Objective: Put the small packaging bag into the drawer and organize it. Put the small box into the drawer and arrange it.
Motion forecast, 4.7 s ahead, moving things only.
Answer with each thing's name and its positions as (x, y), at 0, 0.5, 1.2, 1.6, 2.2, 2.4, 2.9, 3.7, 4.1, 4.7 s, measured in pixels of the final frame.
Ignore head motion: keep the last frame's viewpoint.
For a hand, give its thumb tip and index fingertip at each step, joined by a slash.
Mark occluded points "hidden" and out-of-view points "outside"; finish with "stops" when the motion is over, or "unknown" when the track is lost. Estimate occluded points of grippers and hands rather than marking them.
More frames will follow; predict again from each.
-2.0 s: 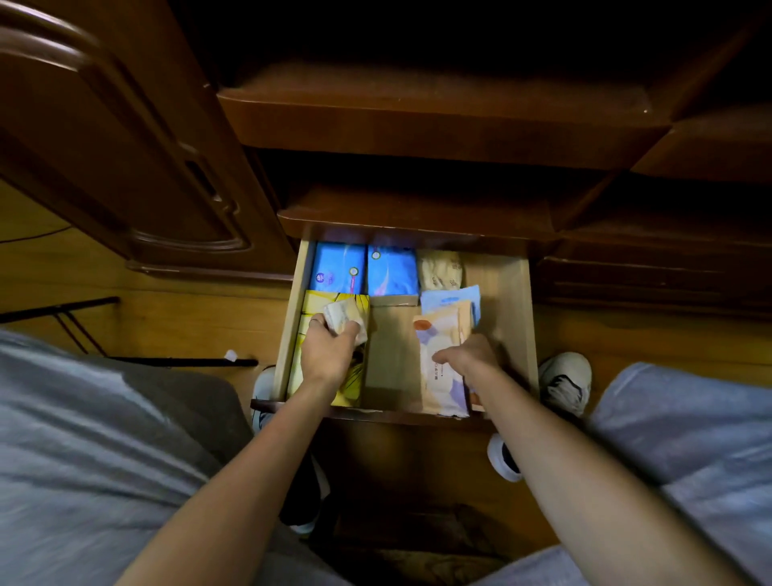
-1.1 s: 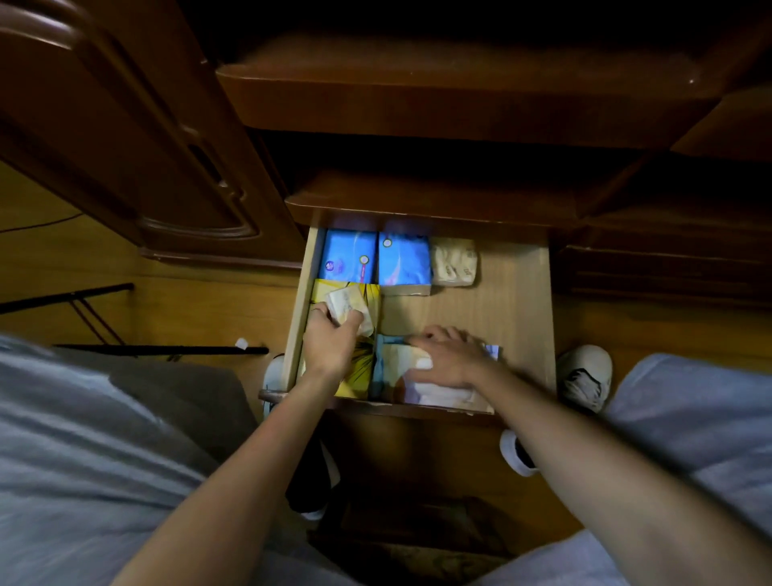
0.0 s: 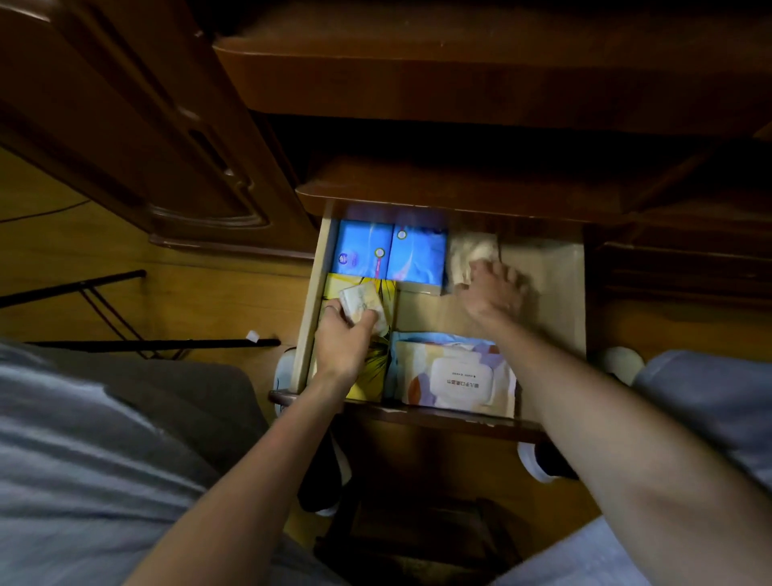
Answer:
cream soft tissue pack: (473, 259) (474, 292) (425, 322) (457, 336) (443, 322) stops
cream pocket tissue pack: (362, 306) (362, 304) (364, 305) (420, 313) (523, 336) (525, 357) (497, 320) (506, 338) stops
left hand: (372, 310)/(360, 305) (371, 307)/(357, 301) (372, 307)/(361, 303) (419, 323)/(420, 316) (450, 356)/(449, 328) (450, 359)/(446, 331) (428, 348)/(435, 319) unknown
right hand: (459, 286)/(473, 267) (465, 302)/(481, 320) (436, 347)/(419, 316) (442, 312)/(441, 291) (543, 334)/(532, 312) (530, 340)/(535, 338) (517, 319)/(519, 296) unknown

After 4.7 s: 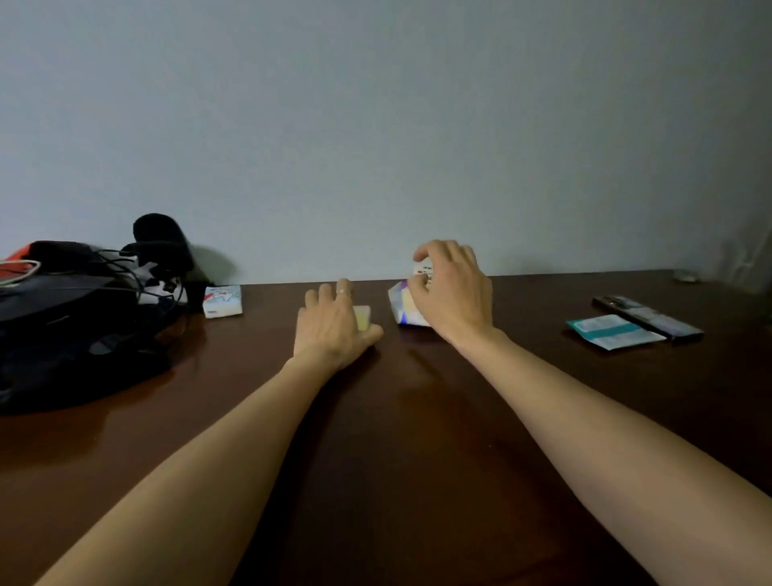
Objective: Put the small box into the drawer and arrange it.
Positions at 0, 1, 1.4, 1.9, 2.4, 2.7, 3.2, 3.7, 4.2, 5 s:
yellow pocket tissue pack: (358, 318) (273, 342) (263, 445) outside outside outside outside outside outside outside
white patterned pocket tissue pack: (222, 301) hidden hidden hidden outside outside outside outside outside outside
red and white pocket tissue pack: (423, 269) (374, 324) (345, 443) outside outside outside outside outside outside outside
pale yellow pocket tissue pack: (410, 307) (361, 356) (311, 486) outside outside outside hidden hidden hidden outside
left hand: (376, 324)/(348, 295) (273, 338)/(265, 321) (265, 454)/(245, 433) outside outside outside outside outside outside outside
right hand: (418, 271)/(419, 254) (376, 348)/(372, 288) (291, 470)/(327, 422) outside outside outside outside outside outside outside

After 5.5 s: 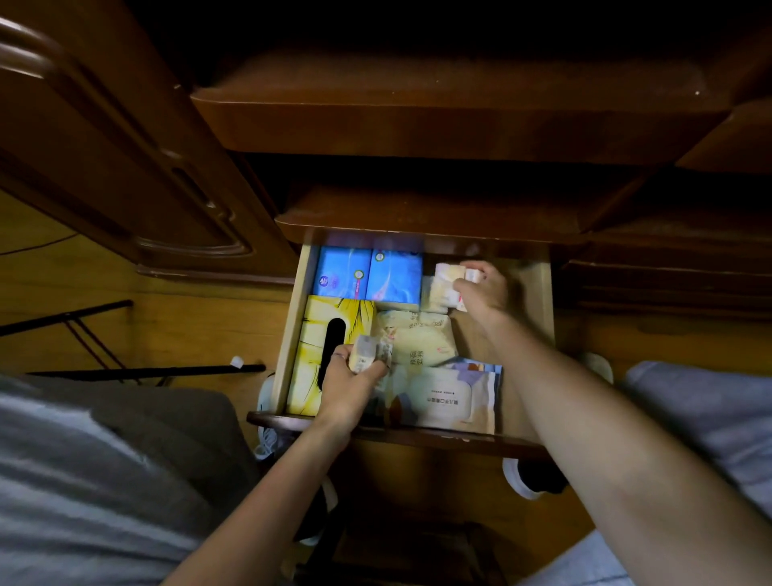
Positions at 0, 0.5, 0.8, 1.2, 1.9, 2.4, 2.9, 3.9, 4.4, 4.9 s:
yellow pocket tissue pack: (362, 353) (367, 351) (374, 349) (374, 352) (391, 355) (424, 357) (401, 334) (378, 334) (379, 332) (464, 292)
white patterned pocket tissue pack: (382, 353) (387, 350) (394, 350) (394, 353) (412, 353) (444, 341) (430, 343) (442, 268) (440, 267) (436, 264)
red and white pocket tissue pack: (470, 278) (478, 290) (488, 290) (503, 289) (491, 301) (500, 302) (500, 302) (500, 302) (500, 302) hidden
pale yellow pocket tissue pack: (449, 285) (462, 297) stops
left hand: (384, 363)/(370, 355) (390, 360)/(374, 351) (395, 362)/(380, 350) (394, 364)/(379, 351) (418, 369)/(391, 355) (444, 378)/(414, 344) (420, 352)/(381, 344) (394, 354)/(360, 343) (393, 348)/(358, 341) (415, 342)/(401, 322)
right hand: (456, 287)/(460, 267) (461, 295)/(481, 276) (464, 298)/(499, 266) (490, 329)/(495, 295) (465, 315)/(477, 291) (433, 358)/(434, 345) (423, 354)/(417, 316) (430, 267)/(451, 273) (439, 278)/(448, 271) (465, 287)/(471, 295)

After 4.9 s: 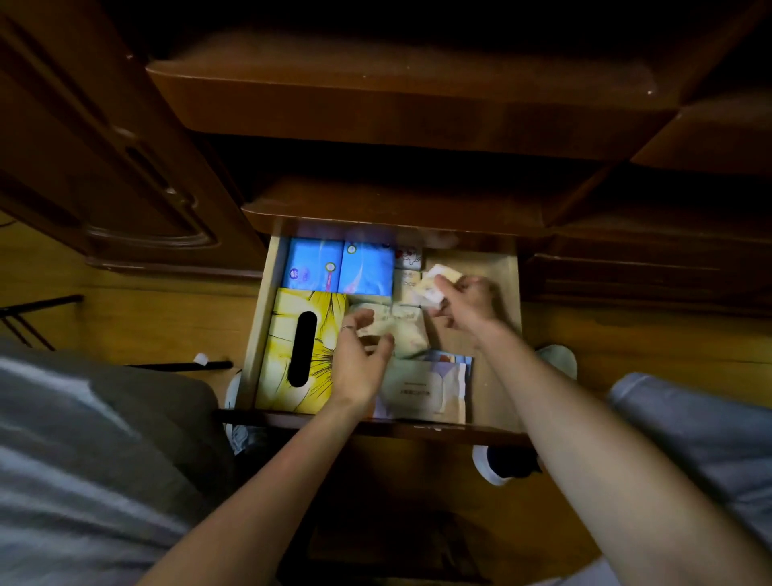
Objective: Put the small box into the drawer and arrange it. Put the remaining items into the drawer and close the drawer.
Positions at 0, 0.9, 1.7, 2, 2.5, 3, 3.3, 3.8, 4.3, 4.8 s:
yellow pocket tissue pack: (435, 285) (432, 259) stops
left hand: (387, 334)/(373, 314) (353, 351)/(354, 342) (355, 355)/(358, 345) (360, 356)/(363, 347) (375, 319)/(381, 307) outside outside outside outside outside
right hand: (436, 280)/(442, 288) (427, 269)/(444, 260) (450, 310)/(445, 277) (463, 314)/(466, 281) (451, 305)/(442, 291) unknown

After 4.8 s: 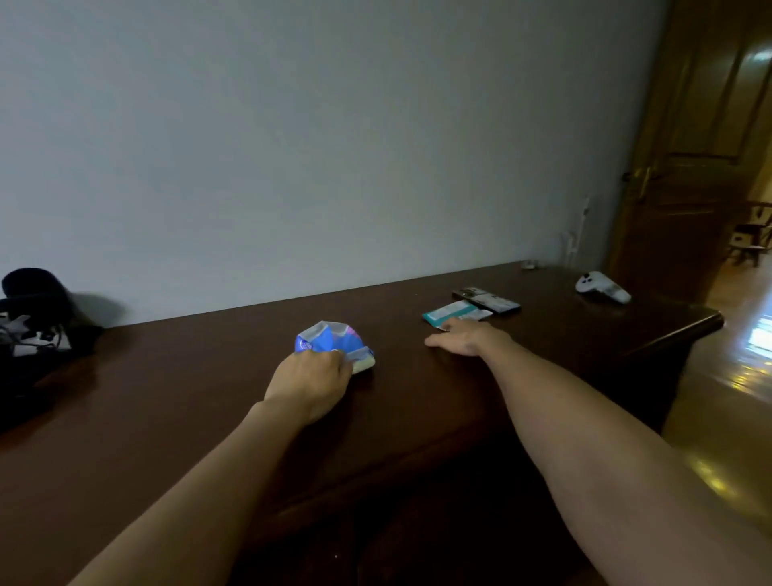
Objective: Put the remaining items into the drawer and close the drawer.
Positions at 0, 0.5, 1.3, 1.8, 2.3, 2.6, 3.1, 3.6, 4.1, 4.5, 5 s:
off-white pocket tissue pack: (326, 354) (341, 441) outside outside outside outside outside stops
crumpled blue and pink tissue pack: (334, 346) (213, 402) outside outside outside outside outside outside outside outside outside
teal and white flat sachet: (456, 314) (292, 419) outside outside outside outside outside outside outside outside outside
left hand: (350, 358)/(337, 377) (225, 410)/(234, 356) outside outside outside outside outside outside outside outside outside
right hand: (431, 336)/(455, 321) (320, 450)/(312, 441) outside outside outside outside outside outside outside outside outside

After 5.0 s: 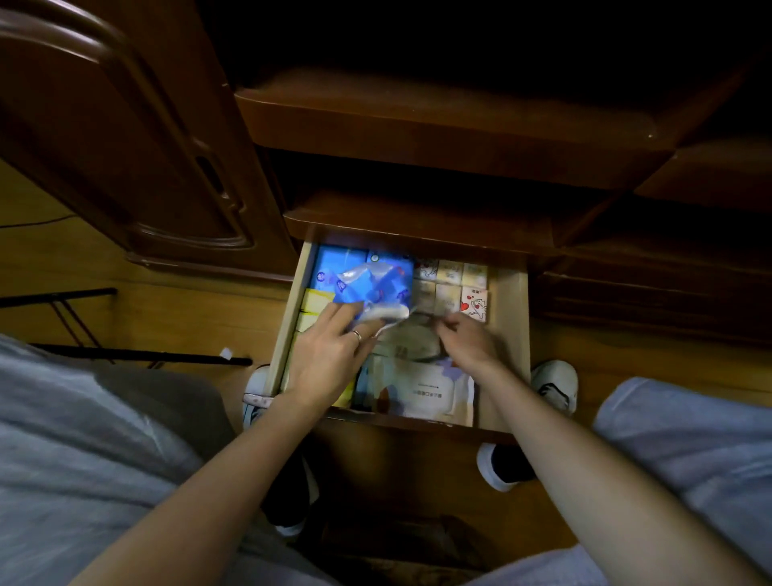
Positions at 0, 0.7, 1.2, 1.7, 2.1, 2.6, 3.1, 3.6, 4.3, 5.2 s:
crumpled blue and pink tissue pack: (374, 290) (409, 328) (410, 328) (410, 332) (403, 333) (410, 335) (416, 329) (411, 333) (458, 303) (461, 288)
teal and white flat sachet: (382, 327) (329, 284) (349, 287) (366, 289) (373, 292) (416, 313) (467, 309) (465, 303) (556, 340) (531, 326)
left hand: (376, 327)/(382, 315) (314, 289)/(313, 294) (334, 293)/(332, 290) (350, 295)/(349, 287) (359, 295)/(356, 289) (385, 321)/(397, 306) (412, 356)/(428, 307) (395, 358)/(401, 313) (421, 327)/(442, 296) (472, 317)/(454, 266)
right hand: (428, 317)/(434, 322) (418, 326)/(410, 336) (384, 330)/(377, 351) (428, 317)/(436, 330) (393, 357)/(425, 323) (424, 324)/(436, 308) (480, 324)/(481, 320) (481, 315)/(477, 312) (580, 353)/(565, 346) (560, 337)/(552, 333)

